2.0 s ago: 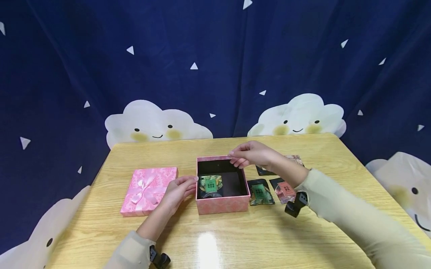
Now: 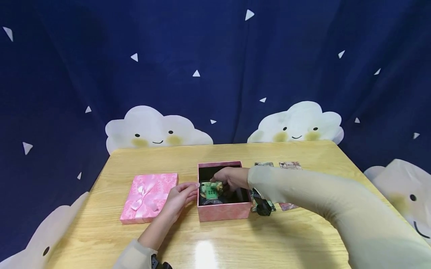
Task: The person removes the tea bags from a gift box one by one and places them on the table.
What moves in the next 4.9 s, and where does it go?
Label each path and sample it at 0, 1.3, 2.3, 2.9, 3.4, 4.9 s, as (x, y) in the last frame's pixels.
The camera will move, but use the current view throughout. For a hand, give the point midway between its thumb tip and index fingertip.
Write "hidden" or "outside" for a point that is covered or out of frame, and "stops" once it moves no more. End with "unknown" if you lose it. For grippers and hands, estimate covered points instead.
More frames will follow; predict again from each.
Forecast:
green and black tea bag packet: (212, 193) (212, 184) (217, 173) (228, 172) (238, 172) (266, 184)
right hand: (217, 183) (222, 180) (228, 169) (240, 169) (250, 169) (276, 182)

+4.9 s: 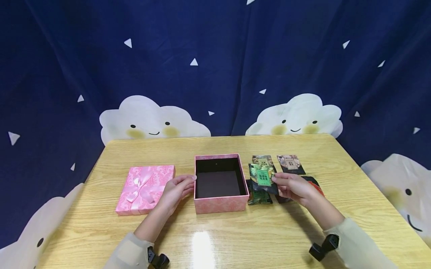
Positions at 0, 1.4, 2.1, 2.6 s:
green and black tea bag packet: (263, 179) (268, 221) (274, 222) (277, 221)
right hand: (274, 177) (279, 218) (286, 219) (290, 219)

